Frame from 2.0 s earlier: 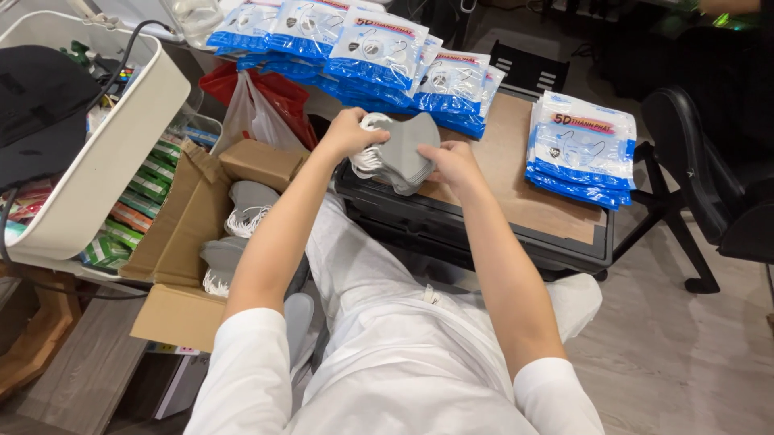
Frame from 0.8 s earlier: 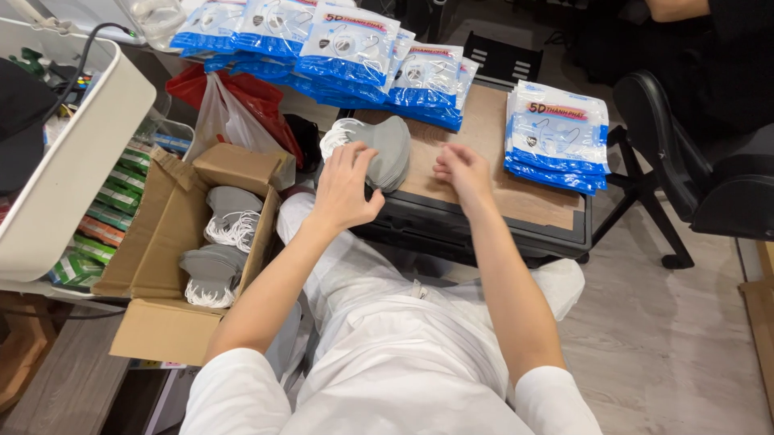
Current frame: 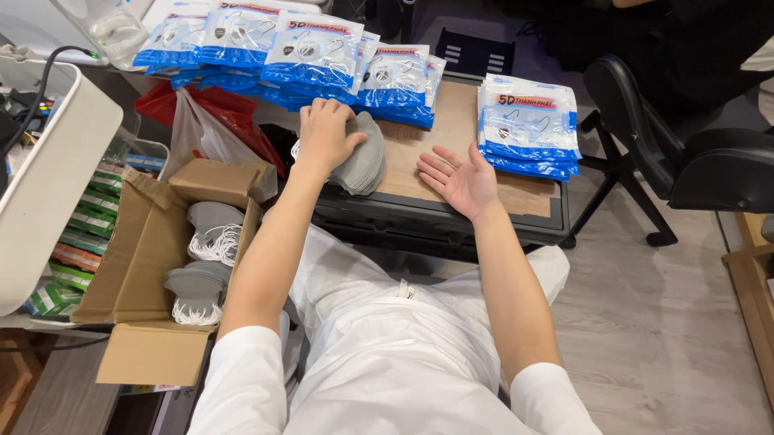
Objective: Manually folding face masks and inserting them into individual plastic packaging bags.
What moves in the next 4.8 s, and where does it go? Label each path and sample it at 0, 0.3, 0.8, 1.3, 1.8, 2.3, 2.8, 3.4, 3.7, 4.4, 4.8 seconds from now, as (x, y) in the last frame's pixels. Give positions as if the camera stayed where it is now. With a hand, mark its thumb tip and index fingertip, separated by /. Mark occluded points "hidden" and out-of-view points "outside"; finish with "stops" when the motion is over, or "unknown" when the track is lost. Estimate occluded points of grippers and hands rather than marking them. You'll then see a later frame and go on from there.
small bunch of grey face masks: (359, 145) (381, 143) (442, 181) (431, 175) (430, 174) (444, 185) (440, 180) stops
left hand: (364, 137)/(351, 120) (391, 123)/(381, 114) (453, 159)/(447, 150) (369, 132)/(369, 119) (362, 139)/(354, 121) (424, 137)/(425, 133) (442, 150)/(437, 148) (444, 150)/(440, 145) (386, 119)/(386, 119) (359, 117)/(356, 115) (437, 141)/(438, 137)
right hand: (473, 142)/(435, 149) (451, 155)/(430, 153) (437, 174)/(436, 158) (432, 178)/(435, 162) (439, 169)/(435, 157) (446, 158)/(432, 155) (473, 145)/(434, 142) (437, 172)/(436, 158) stops

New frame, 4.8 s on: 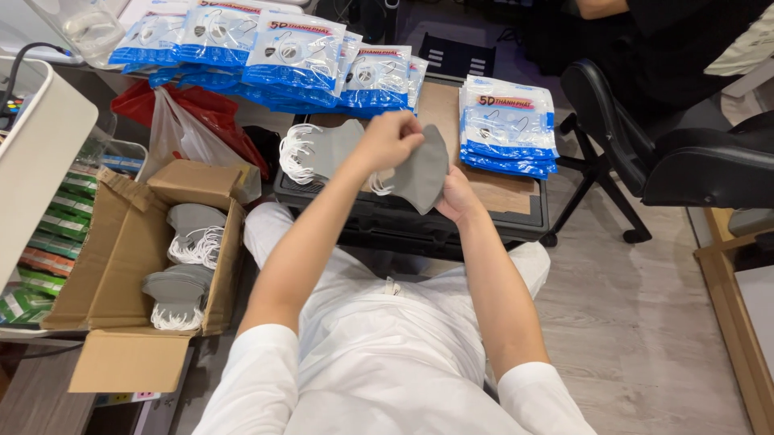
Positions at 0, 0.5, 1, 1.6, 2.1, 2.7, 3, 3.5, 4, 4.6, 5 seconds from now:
left hand: (420, 139)/(421, 136) (427, 148)/(425, 148) (426, 149)/(421, 148) (431, 148)/(428, 144) (352, 122)/(349, 117) (337, 132)/(333, 124) (334, 121)/(334, 121) (390, 127)/(389, 124) (430, 148)/(424, 149) (438, 148)/(428, 145) (436, 149)/(426, 146)
right hand: (420, 173)/(419, 158) (421, 175)/(419, 161) (425, 171)/(417, 158) (424, 170)/(421, 159) (424, 168)/(421, 158) (423, 169)/(421, 156) (422, 169)/(421, 155) (426, 162)/(420, 152) (452, 147)/(422, 144) (460, 147)/(426, 144) (460, 144)/(425, 142)

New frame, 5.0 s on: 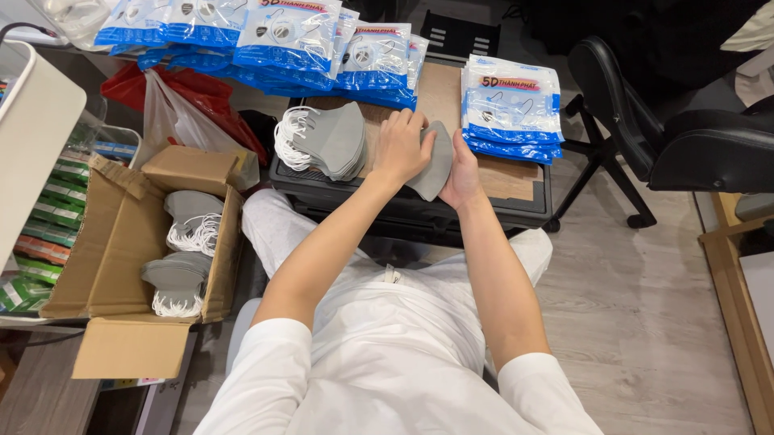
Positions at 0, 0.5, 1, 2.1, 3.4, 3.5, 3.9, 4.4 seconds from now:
left hand: (434, 133)/(424, 129) (377, 97)/(373, 99) (341, 113)/(335, 106) (427, 136)/(423, 128) (348, 120)/(337, 108) (346, 118)/(336, 107) (344, 98)/(336, 98) (428, 131)/(426, 128)
right hand: (458, 128)/(422, 125) (431, 145)/(424, 138) (431, 143)/(423, 137) (451, 134)/(426, 128) (422, 151)/(422, 141) (422, 151)/(421, 141) (422, 151)/(421, 140) (458, 126)/(417, 125)

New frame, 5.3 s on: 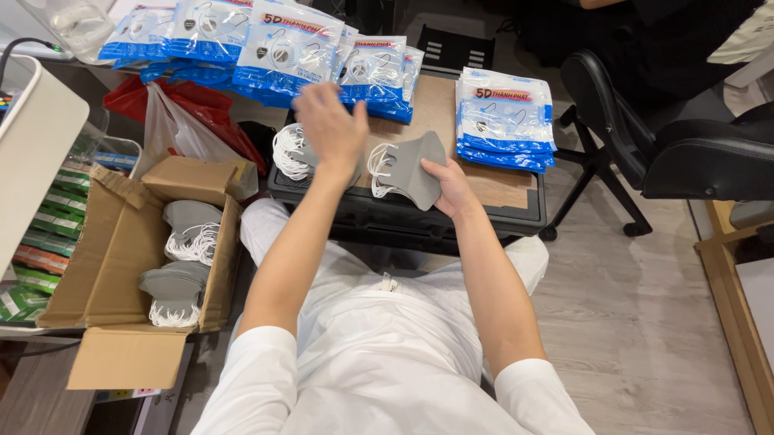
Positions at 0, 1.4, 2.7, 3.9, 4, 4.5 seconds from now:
left hand: (360, 104)/(340, 92) (307, 71)/(270, 52) (343, 130)/(336, 117) (427, 137)/(421, 140) (427, 140)/(420, 141) (386, 116)/(380, 118)
right hand: (419, 160)/(418, 152) (423, 160)/(416, 153) (417, 161)/(417, 155) (446, 142)/(421, 140) (446, 143)/(421, 140) (421, 161)/(420, 153)

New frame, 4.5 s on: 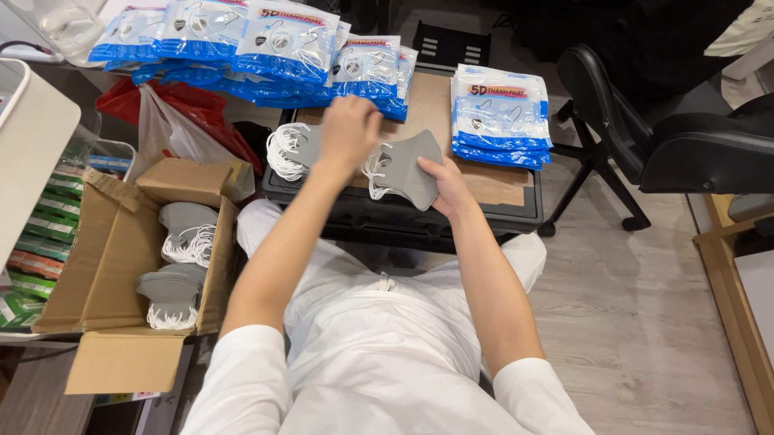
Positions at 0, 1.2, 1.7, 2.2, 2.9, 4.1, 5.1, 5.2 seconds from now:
left hand: (379, 115)/(373, 116) (324, 121)/(320, 117) (408, 137)/(409, 135) (418, 141)/(413, 140) (371, 116)/(368, 115) (325, 126)/(319, 116) (412, 141)/(412, 138) (413, 142)/(411, 139)
right hand: (415, 159)/(414, 151) (414, 159)/(413, 151) (440, 139)/(410, 138) (442, 141)/(414, 139) (416, 158)/(414, 150) (414, 158)/(414, 150) (439, 142)/(413, 140) (439, 143)/(414, 140)

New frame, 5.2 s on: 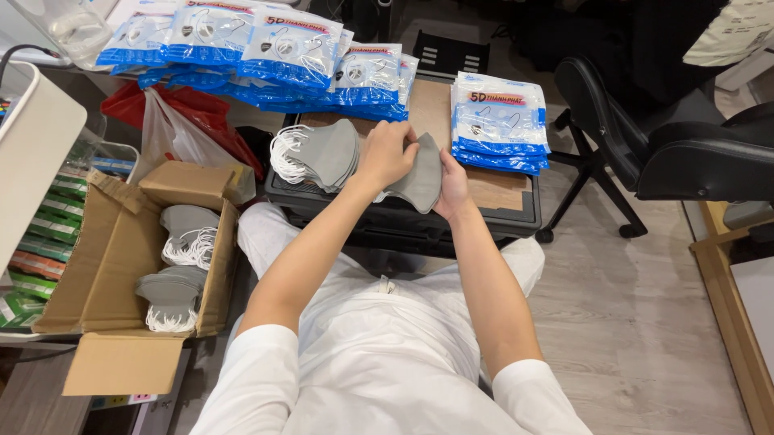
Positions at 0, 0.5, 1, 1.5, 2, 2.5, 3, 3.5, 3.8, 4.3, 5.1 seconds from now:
small bunch of grey face masks: (416, 176) (413, 176) (408, 171) (408, 171) (415, 173) (415, 175) (420, 177) (416, 178) (415, 189) (403, 161) hidden
blue and white empty packaging bag: (499, 117) (499, 117) (499, 117) (499, 117) (499, 117) (499, 117) (499, 117) (499, 117) (499, 117) (501, 117) (411, 158)
left hand: (415, 147)/(413, 144) (411, 143)/(405, 144) (346, 140)/(334, 127) (338, 138)/(327, 120) (367, 104)/(368, 113) (431, 145)/(420, 145) (431, 149)/(420, 142) (429, 150)/(411, 145) (459, 135)/(451, 129) (473, 150)/(482, 146) (355, 115)/(369, 108)
right hand: (440, 148)/(416, 145) (416, 162)/(416, 154) (415, 163)/(415, 155) (415, 163)/(414, 154) (440, 141)/(415, 143) (440, 147)/(416, 145) (440, 147)/(417, 146) (415, 170)/(413, 155) (411, 173)/(414, 153) (415, 170)/(416, 153) (402, 158)/(407, 141)

